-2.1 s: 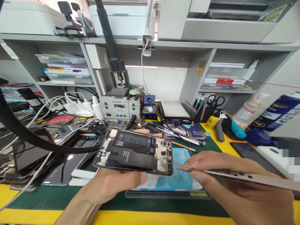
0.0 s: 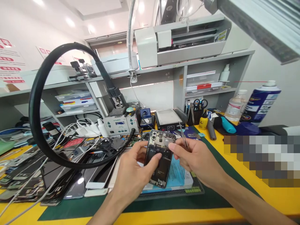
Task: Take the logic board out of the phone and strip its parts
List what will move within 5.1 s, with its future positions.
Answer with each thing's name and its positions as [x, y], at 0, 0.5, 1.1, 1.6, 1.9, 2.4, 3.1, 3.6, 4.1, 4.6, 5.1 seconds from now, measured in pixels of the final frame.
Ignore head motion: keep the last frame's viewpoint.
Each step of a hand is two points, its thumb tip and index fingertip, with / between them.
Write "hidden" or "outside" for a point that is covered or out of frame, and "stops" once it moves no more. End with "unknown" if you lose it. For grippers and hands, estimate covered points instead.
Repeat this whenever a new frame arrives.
opened smartphone with exposed battery and board: [158, 158] [161, 157] [155, 156] [155, 157] [156, 159] [155, 160] [154, 158] [154, 158] [152, 157] stops
perforated steel tweezers: [184, 137] [188, 135] [182, 143] [193, 140] [185, 147] [184, 146] [181, 147] [180, 145] [179, 153] [175, 156] [172, 147]
left hand: [160, 154]/[154, 149] [164, 158]/[165, 151] [169, 158]/[171, 163] [169, 161]/[171, 163] [168, 163]/[170, 169] [169, 164]/[171, 166] [167, 165]/[168, 164] [165, 168]/[170, 164] [164, 167]/[166, 164] [164, 168]/[167, 166] [166, 162]/[167, 163]
right hand: [169, 142]/[177, 156] [173, 142]/[179, 155] [168, 146]/[179, 161] [172, 146]/[174, 147] [167, 151]/[166, 145] [167, 152]/[166, 146] [173, 152]/[166, 138] [171, 155]/[171, 153] [172, 156]/[169, 158] [171, 155]/[166, 156] [164, 147]/[167, 162]

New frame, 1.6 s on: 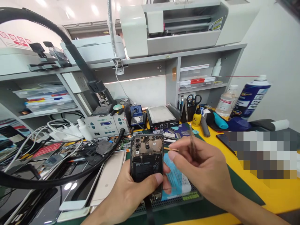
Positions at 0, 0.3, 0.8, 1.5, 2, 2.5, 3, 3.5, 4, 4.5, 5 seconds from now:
perforated steel tweezers: [193, 144] [183, 152] [182, 151] [179, 152] [177, 150] [176, 160] [171, 163] [168, 153] [182, 126] [207, 134] [203, 164]
left hand: [164, 172]/[167, 174] [163, 173]/[166, 181] [164, 174]/[167, 176] [162, 176]/[163, 174] [160, 181]/[166, 175] [158, 180]/[161, 175] [159, 181]/[162, 178] [161, 173]/[161, 173] [158, 159]/[165, 165] [158, 158]/[161, 167] [157, 162]/[162, 164]
right hand: [168, 152]/[170, 153] [162, 158]/[160, 150] [162, 160]/[160, 152] [168, 159]/[160, 143] [167, 162]/[167, 161] [168, 163]/[164, 167] [166, 161]/[161, 164] [158, 153]/[162, 173] [179, 136]/[172, 145] [201, 132]/[182, 137] [170, 162]/[168, 156]

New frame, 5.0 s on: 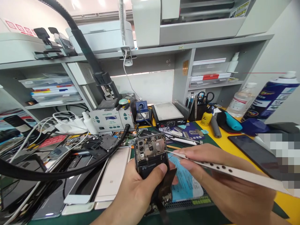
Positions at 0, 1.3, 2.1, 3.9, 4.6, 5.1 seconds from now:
perforated steel tweezers: [232, 172] [200, 187] [201, 180] [196, 182] [194, 183] [203, 186]
left hand: [169, 164]/[173, 165] [167, 161]/[174, 160] [176, 168]/[174, 162] [191, 184]/[185, 172] [186, 184]/[178, 176] [183, 186]/[177, 183]
right hand: [185, 164]/[185, 158] [187, 176]/[175, 172] [193, 183]/[182, 173] [192, 186]/[183, 175] [190, 180]/[175, 169] [194, 184]/[184, 178]

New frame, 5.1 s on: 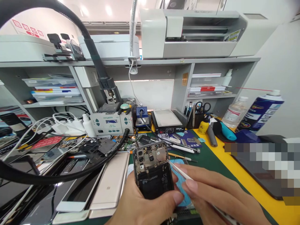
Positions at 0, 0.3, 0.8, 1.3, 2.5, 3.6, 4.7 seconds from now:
opened smartphone with exposed battery and board: [154, 180] [154, 180] [154, 182] hidden [151, 181] [145, 170] [145, 170]
perforated steel tweezers: [202, 193] [203, 194] [206, 195] [211, 195] [223, 182] [227, 149] [175, 143]
left hand: [184, 193]/[178, 189] [186, 192]/[186, 188] [189, 200]/[190, 196] unknown
right hand: [193, 191]/[185, 184] [195, 190]/[186, 188] [196, 194]/[192, 189] [196, 190]/[192, 181] [186, 172]/[175, 168] [185, 142]/[185, 144] [194, 161]/[202, 160]

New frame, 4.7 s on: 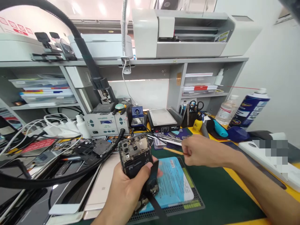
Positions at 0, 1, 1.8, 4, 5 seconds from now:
opened smartphone with exposed battery and board: [138, 169] [143, 170] [143, 173] [136, 174] [133, 172]
gold-handled craft knife: [174, 151] [201, 162] [203, 157] [210, 183] [172, 150]
left hand: [158, 160]/[156, 160] [160, 163]/[158, 162] [158, 164]/[159, 162] [137, 176]/[148, 156] [139, 154]/[145, 152]
right hand: [188, 157]/[194, 156] [175, 158]/[170, 156] [179, 154]/[172, 153] [202, 168]/[206, 167] [185, 142]/[190, 149]

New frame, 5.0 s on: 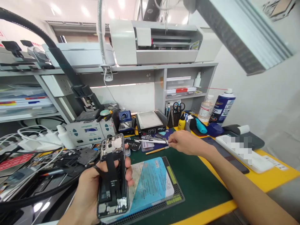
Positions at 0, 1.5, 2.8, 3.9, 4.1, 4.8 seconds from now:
opened smartphone with exposed battery and board: [113, 177] [106, 177] [116, 148] [119, 148] [119, 147] [122, 147]
SIM ejector pin on a white cord: hidden hidden [143, 115] [134, 121] [134, 120] [136, 117]
left hand: [120, 159]/[125, 156] [108, 159]/[121, 146] [123, 139]/[133, 125] [126, 138]/[137, 138] [128, 137]/[140, 136] [133, 130]/[145, 130]

